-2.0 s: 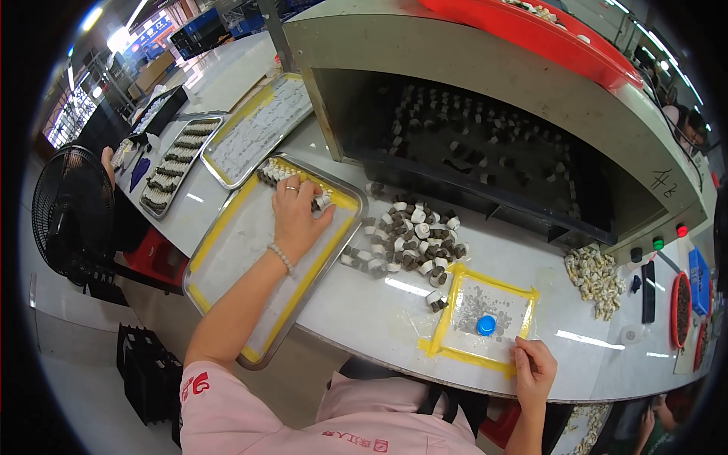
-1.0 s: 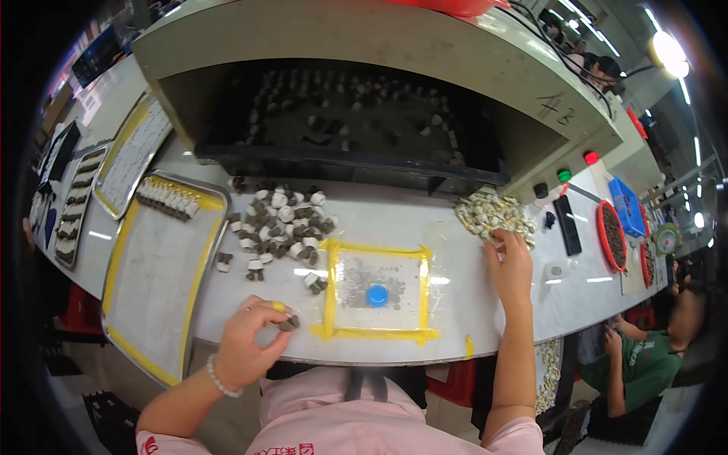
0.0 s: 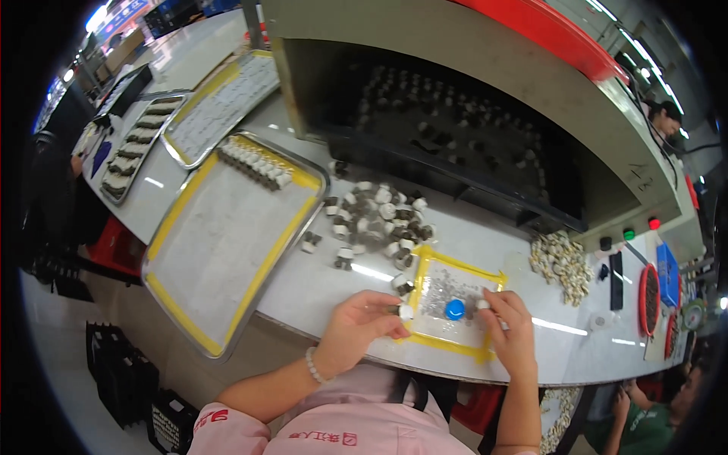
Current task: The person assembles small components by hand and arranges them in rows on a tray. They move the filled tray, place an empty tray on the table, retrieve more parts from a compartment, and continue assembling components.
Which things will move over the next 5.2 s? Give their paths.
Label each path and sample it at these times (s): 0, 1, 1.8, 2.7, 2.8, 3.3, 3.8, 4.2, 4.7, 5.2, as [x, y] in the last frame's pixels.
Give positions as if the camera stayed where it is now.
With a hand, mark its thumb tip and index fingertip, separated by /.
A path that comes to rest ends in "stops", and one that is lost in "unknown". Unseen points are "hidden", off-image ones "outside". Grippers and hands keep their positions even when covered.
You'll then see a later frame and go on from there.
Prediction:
white and dark figurine base: [403, 312] [427, 324] [423, 337] [290, 192] stops
white and gold figurine top: [483, 305] [464, 313] [438, 337] [299, 181] stops
white and dark figurine base: [311, 241] [311, 241] [311, 241] [311, 241] [311, 241] [311, 241] [307, 248] [340, 284] [352, 304] [424, 320]
white and gold figurine top: hidden hidden hidden hidden hidden [573, 295] [537, 297] [502, 319] [489, 317] [482, 311]
left hand: [395, 321]/[399, 302] [415, 333]/[420, 318] [410, 341]/[413, 326] [292, 196]/[288, 185] [291, 195]/[287, 184] [313, 275]/[324, 246] [303, 277]/[315, 255] [337, 302]/[344, 276] [352, 319]/[351, 297] [417, 331]/[423, 309]
right hand: [481, 314]/[487, 296] [463, 325]/[466, 307] [437, 345]/[437, 326] [482, 342]/[485, 321] [489, 342]/[494, 320] [562, 303]/[575, 288] [530, 308]/[539, 297] [505, 324]/[510, 314] [484, 327]/[489, 308] [483, 320]/[486, 304]

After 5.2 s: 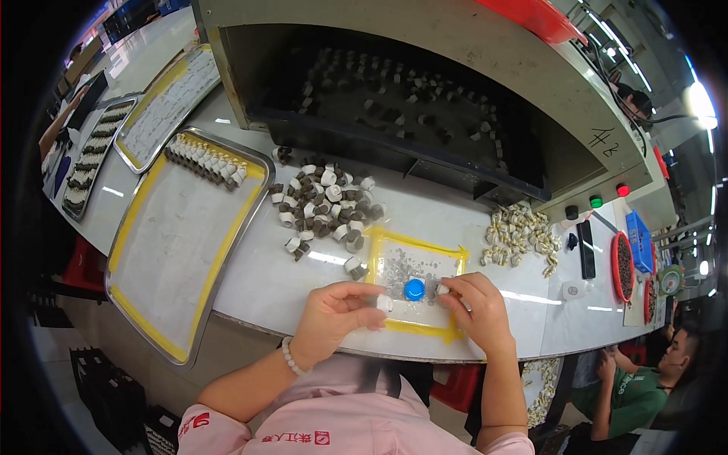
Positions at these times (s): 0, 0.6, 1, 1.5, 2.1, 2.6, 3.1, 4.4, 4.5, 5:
white and dark figurine base: [381, 303] [388, 303] [389, 302] [389, 307] [244, 228] [242, 181] stops
white and gold figurine top: [444, 289] [418, 290] [416, 299] [401, 306] [255, 218] [245, 171] [252, 176] stops
white and dark figurine base: [297, 247] [297, 247] [297, 247] [297, 247] [297, 247] [297, 247] [297, 247] [377, 304] [384, 307] [387, 310]
white and gold figurine top: hidden hidden hidden hidden [489, 261] [483, 262] [453, 286] [425, 295] [422, 300] [401, 309]
left hand: [376, 315]/[380, 291] [377, 313]/[383, 295] [378, 311]/[383, 296] [378, 314]/[383, 300] [251, 245]/[245, 229] [246, 196]/[244, 185] [274, 237]/[277, 207] [365, 306]/[368, 293] [372, 309]/[374, 296] [375, 317]/[375, 303]
right hand: [446, 297]/[448, 281] [422, 301]/[421, 286] [418, 306]/[416, 287] [400, 313]/[397, 294] [494, 274]/[495, 258] [489, 271]/[490, 258] [458, 297]/[458, 280] [429, 307]/[427, 287] [424, 312]/[422, 292] [405, 320]/[401, 301]

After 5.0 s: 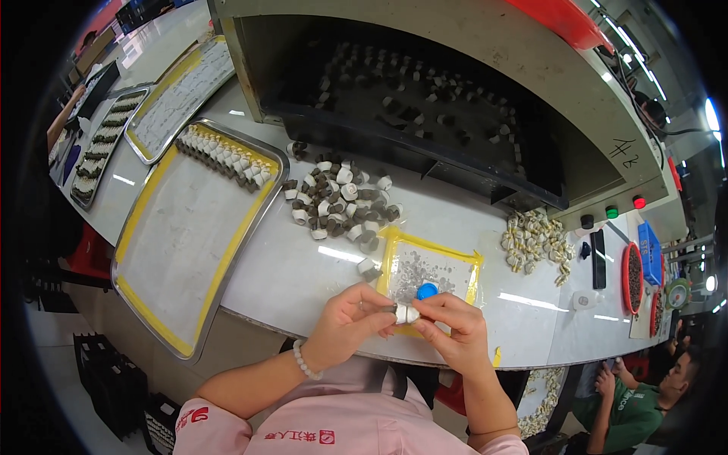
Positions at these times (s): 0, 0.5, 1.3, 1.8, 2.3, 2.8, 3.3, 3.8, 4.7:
white and dark figurine base: [398, 314] [387, 323] [259, 188] stops
white and gold figurine top: [413, 314] [406, 321] [271, 178] stops
white and dark figurine base: [369, 270] [369, 270] [369, 270] [369, 270] [369, 270] [363, 268] [369, 278] [391, 297] [398, 301]
white and gold figurine top: hidden hidden hidden hidden [498, 271] [470, 288] [460, 300] [457, 314] [429, 294]
left hand: [386, 319]/[386, 306] [379, 331]/[379, 307] [261, 197]/[257, 183] [251, 196]/[254, 177] [348, 296]/[349, 268] [356, 280]/[357, 264] [372, 292]/[375, 273] [382, 304]/[390, 288] [387, 311]/[392, 293]
right hand: [416, 325]/[413, 305] [418, 339]/[415, 316] [446, 325]/[447, 303] [511, 291]/[516, 275] [498, 279]/[499, 265] [466, 305]/[464, 282] [456, 309]/[465, 291] [459, 324]/[463, 310] [435, 306]/[433, 293]

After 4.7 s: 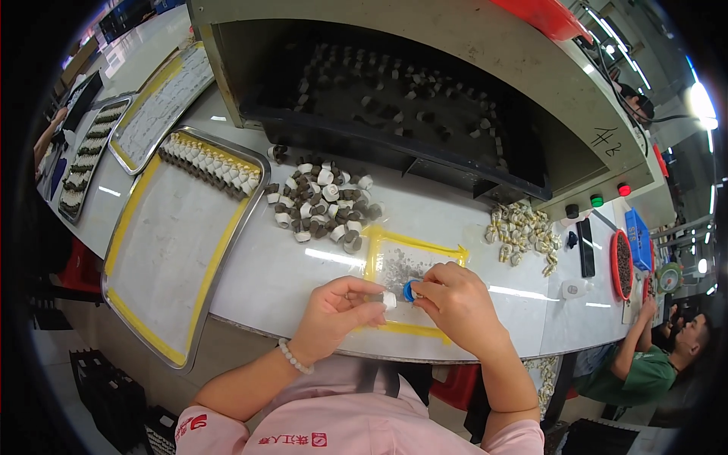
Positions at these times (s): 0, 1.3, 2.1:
white and dark figurine base: [384, 299] [387, 309] [222, 220]
white and gold figurine top: [416, 291] [401, 309] [234, 211]
left hand: [375, 310]/[379, 291] [381, 317]/[388, 300] [225, 232]/[218, 220]
right hand: [423, 303]/[420, 290] [400, 324]/[401, 305] [449, 315]/[451, 298]

